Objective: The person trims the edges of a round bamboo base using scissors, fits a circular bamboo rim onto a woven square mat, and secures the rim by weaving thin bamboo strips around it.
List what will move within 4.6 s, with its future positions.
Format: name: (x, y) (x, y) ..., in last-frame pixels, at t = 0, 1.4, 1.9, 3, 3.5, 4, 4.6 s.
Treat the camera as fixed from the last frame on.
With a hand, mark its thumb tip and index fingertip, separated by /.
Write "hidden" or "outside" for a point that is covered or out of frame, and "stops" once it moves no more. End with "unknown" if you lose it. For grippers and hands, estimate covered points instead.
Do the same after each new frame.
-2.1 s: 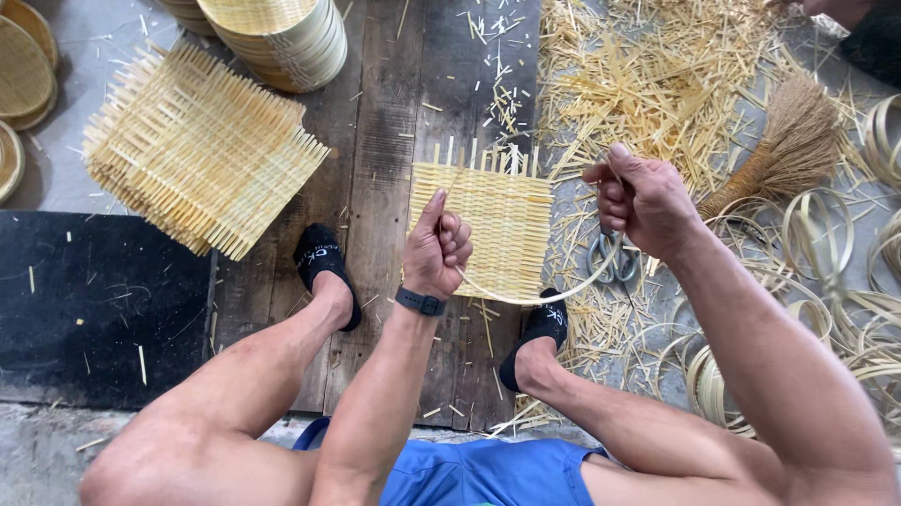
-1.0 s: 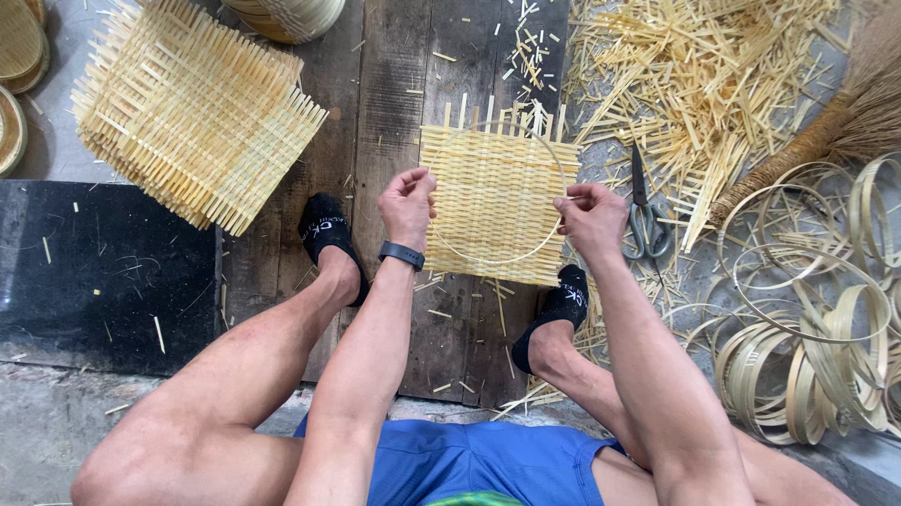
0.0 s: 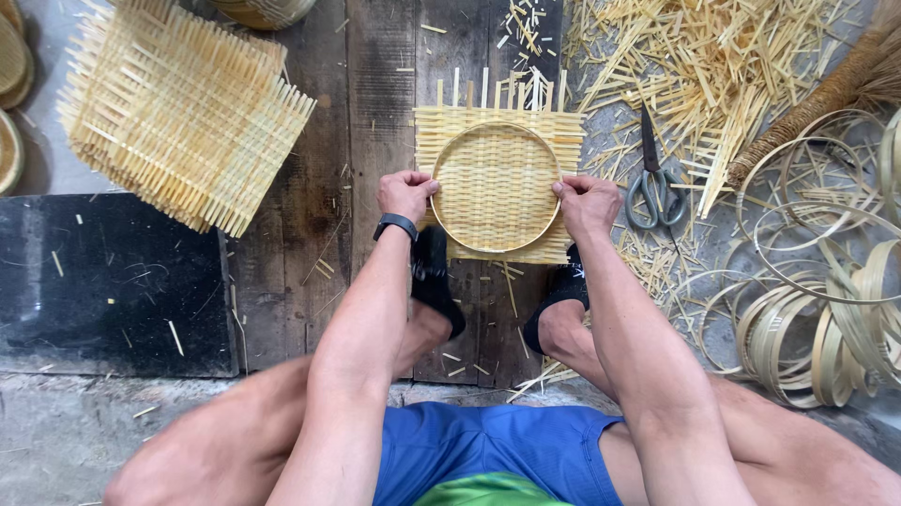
thin bamboo hoop: (496, 187) (511, 189) (499, 191) (476, 232) (474, 217) (480, 211) (484, 207)
woven bamboo mat: (497, 183) (511, 177) (498, 193) (477, 232) (476, 219) (481, 210) (485, 206)
round wooden mold with feet: hidden hidden hidden (477, 229) (477, 216) (482, 211) (487, 206)
large gray-handled scissors: (652, 174) (652, 174) (652, 174) (652, 174) (643, 203) (643, 204) (612, 231)
left hand: (434, 183)/(427, 177) (509, 125)/(506, 123) (509, 125)/(502, 135) (451, 280)/(458, 271) (505, 231)/(455, 189) (504, 229)/(456, 171) (506, 226)/(468, 165)
right hand: (557, 185)/(565, 178) (465, 249)/(464, 198) (519, 137)/(518, 135) (626, 247)/(660, 226) (647, 243)/(649, 243) (621, 250)/(657, 226) (595, 259)/(616, 262)

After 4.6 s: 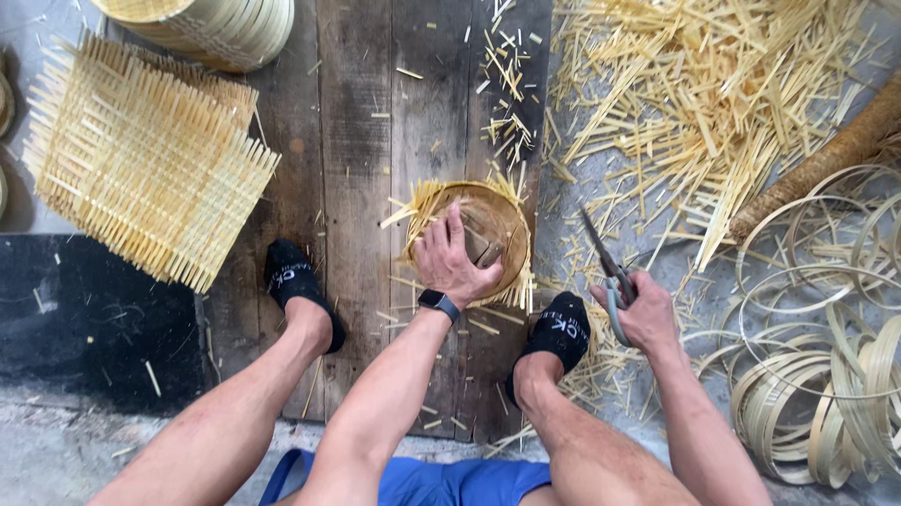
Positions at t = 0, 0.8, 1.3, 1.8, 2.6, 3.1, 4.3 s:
large gray-handled scissors: (612, 270) (546, 227) (550, 222) (554, 225) (554, 227) (550, 223) (565, 225)
left hand: (496, 260)/(454, 199) (502, 257)/(451, 199) (492, 271)/(468, 198) (488, 287)/(486, 207) (473, 273)/(505, 221) (506, 270)/(496, 221) (500, 267)/(454, 207)
right hand: (596, 293)/(622, 295) (552, 245)/(584, 233) (568, 232)/(589, 232) (576, 234)/(591, 234) (556, 232)/(586, 229) (554, 249)/(589, 227) (567, 250)/(593, 232)

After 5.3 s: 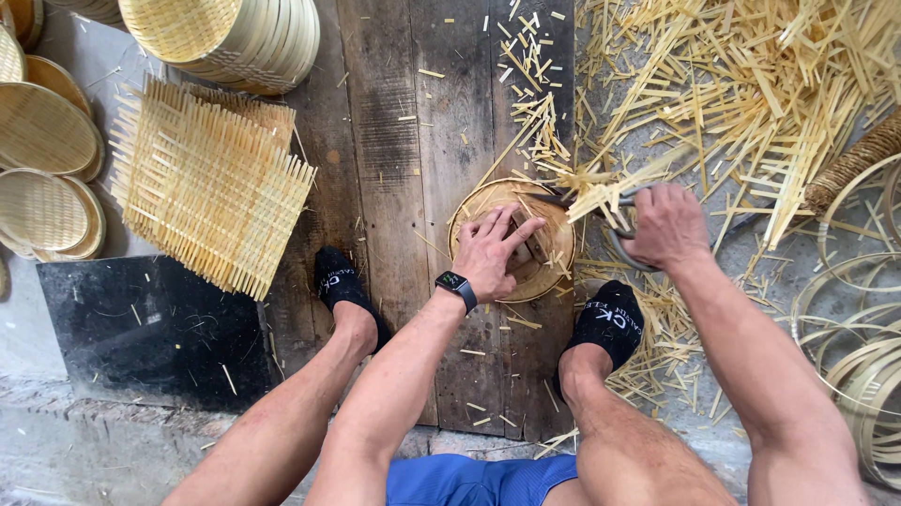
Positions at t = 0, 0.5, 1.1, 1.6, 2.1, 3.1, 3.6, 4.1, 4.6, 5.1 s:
thin bamboo hoop: (512, 240) (507, 241) (504, 242) (502, 241) (525, 251) (526, 249) (519, 237) (511, 215) (550, 220) (540, 204)
woven bamboo mat: (512, 240) (507, 241) (504, 242) (502, 241) (525, 251) (526, 249) (519, 237) (511, 215) (550, 218) (541, 209)
round wooden mold with feet: (514, 240) (509, 241) (507, 243) (505, 242) (523, 255) (523, 250) (516, 240) (524, 237) (554, 242) (552, 239)
large gray-handled scissors: (608, 205) (600, 205) (590, 210) (653, 179) (688, 175) stops
left hand: (502, 277)/(542, 217) (540, 273)/(527, 201) (526, 284)/(536, 222) (521, 280)/(540, 231) (521, 187)/(511, 186) (473, 237)/(464, 230) (499, 284)/(504, 282) (474, 267)/(467, 240) (515, 235)/(516, 213) (498, 214)/(502, 200)
right hand: (618, 224)/(650, 213) (607, 226)/(640, 202) (601, 232)/(636, 209) (651, 204)/(675, 211) (579, 235)/(583, 224) (580, 258)/(578, 260) (560, 269)/(557, 276) (568, 259)/(587, 227) (537, 263)/(576, 228) (546, 263)/(581, 232)

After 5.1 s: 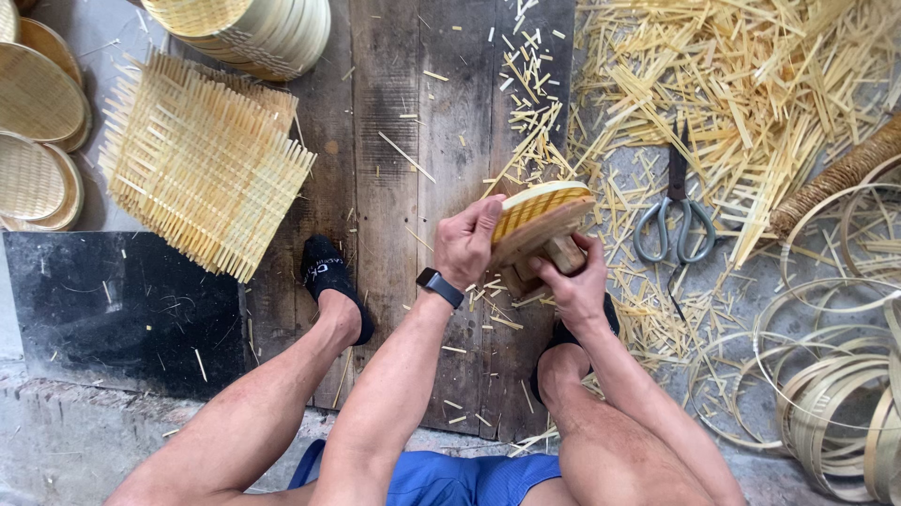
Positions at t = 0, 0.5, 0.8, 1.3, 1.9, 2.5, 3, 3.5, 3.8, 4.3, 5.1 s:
thin bamboo hoop: (535, 202) (471, 242) (470, 244) outside hidden hidden hidden hidden hidden hidden hidden
woven bamboo mat: (535, 207) (471, 242) (470, 244) outside hidden hidden hidden hidden hidden hidden hidden
round wooden mold with feet: (542, 239) (609, 260) (612, 260) (607, 253) (498, 242) (495, 231) hidden hidden hidden hidden hidden
woven bamboo mat: (206, 166) (206, 166) (206, 166) (206, 166) (206, 166) (190, 155) (480, 226) (489, 222) (486, 227) (507, 218) (507, 218)
thin bamboo hoop: hidden hidden hidden hidden hidden hidden hidden hidden hidden outside (666, 429)
left hand: (495, 207)/(499, 197) (429, 264)/(424, 255) (425, 269)/(421, 267) (447, 146)/(445, 137) (449, 221)/(444, 209) (246, 188)/(250, 174) (479, 307)/(501, 281) (433, 238)/(426, 226) (431, 244)/(423, 231) (402, 224)/(377, 207) (671, 280)/(674, 200)
right hand: (535, 261)/(569, 236) (627, 278)/(620, 251) (630, 280)/(627, 253) (625, 269)/(627, 246) (550, 256)/(542, 247) (553, 261)/(544, 250) (564, 231)/(557, 230) (554, 241)/(560, 237) (553, 245)/(559, 240) (792, 258)/(826, 252) (679, 348)/(689, 314)

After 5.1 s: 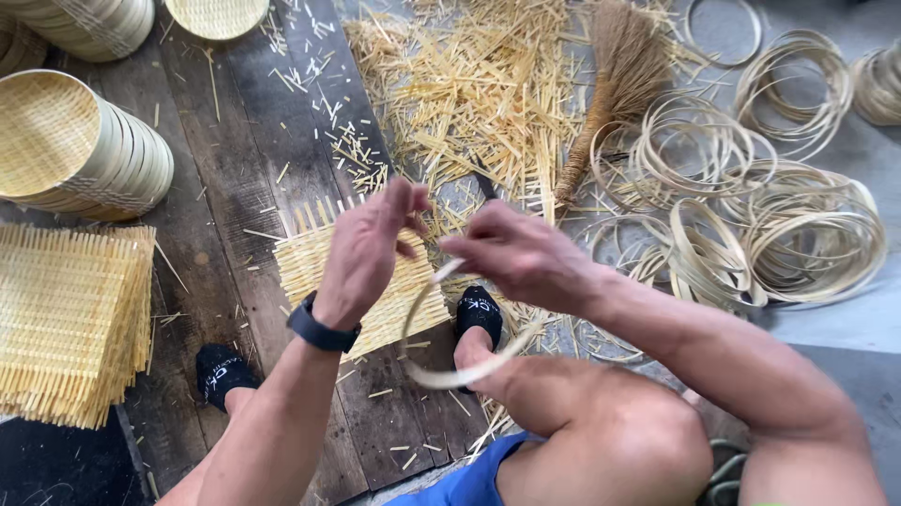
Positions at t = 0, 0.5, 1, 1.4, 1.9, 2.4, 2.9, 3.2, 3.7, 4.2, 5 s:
woven bamboo mat: (362, 278) (362, 278) (362, 278) (362, 278) (362, 278) (362, 278) (362, 278) (362, 278) (362, 278) (349, 250) (356, 257)
thin bamboo hoop: (472, 320) (427, 351) (339, 255) (372, 287) (349, 261) (376, 272) (376, 269) (379, 271) (380, 270) (372, 263) (369, 263)
left hand: (404, 217)/(414, 193) (284, 248)/(320, 302) (232, 269)/(261, 273) (291, 249)/(293, 274) (265, 253)/(286, 264) (328, 293)/(322, 292) (331, 291)/(324, 291) (332, 294)/(323, 294) (332, 294)/(324, 291) (350, 227)/(341, 213) (348, 216)/(352, 224)
right hand: (462, 274)/(446, 246) (345, 303)/(339, 284) (425, 197)/(399, 214) (423, 207)/(414, 242) (410, 223)/(409, 223) (423, 245)/(420, 230) (421, 241)/(423, 231) (424, 244)/(426, 234) (428, 243)/(428, 235) (362, 334)/(343, 284) (360, 218)/(363, 216)

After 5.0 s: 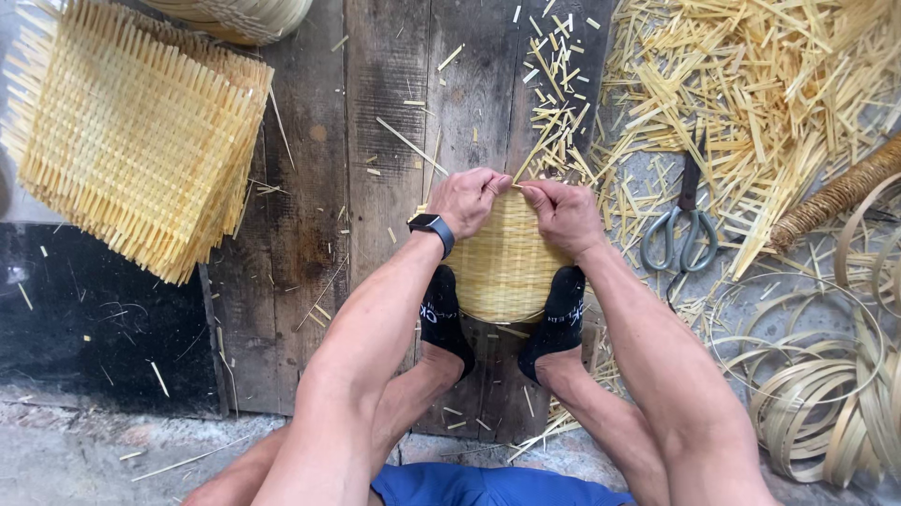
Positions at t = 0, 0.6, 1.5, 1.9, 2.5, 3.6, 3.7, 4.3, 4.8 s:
large gray-handled scissors: (686, 208) (686, 208) (686, 208) (686, 208) (686, 208) (614, 313) (579, 324) (569, 259) (581, 250)
woven bamboo mat: (507, 253) (504, 255) (492, 271) (518, 282) (503, 274) (499, 268) (497, 269) (493, 263) (507, 273)
thin bamboo hoop: (507, 250) (504, 255) (492, 270) (517, 276) (498, 270) (496, 266) (494, 269) (489, 263) (502, 269)
left hand: (508, 179)/(503, 184) (507, 181)/(494, 194) (434, 223)/(434, 243) (470, 213)/(447, 194) (468, 319)/(487, 309) (509, 301)/(533, 243) (507, 301)/(529, 244) (526, 252)/(469, 217) (537, 281)/(509, 225)
right hand: (524, 191)/(524, 186) (546, 187)/(544, 213) (441, 209)/(472, 207) (531, 200)/(540, 190) (655, 282)/(672, 275) (574, 309)/(573, 317) (554, 307)/(560, 326) (570, 280)/(598, 270) (601, 271)/(614, 261)

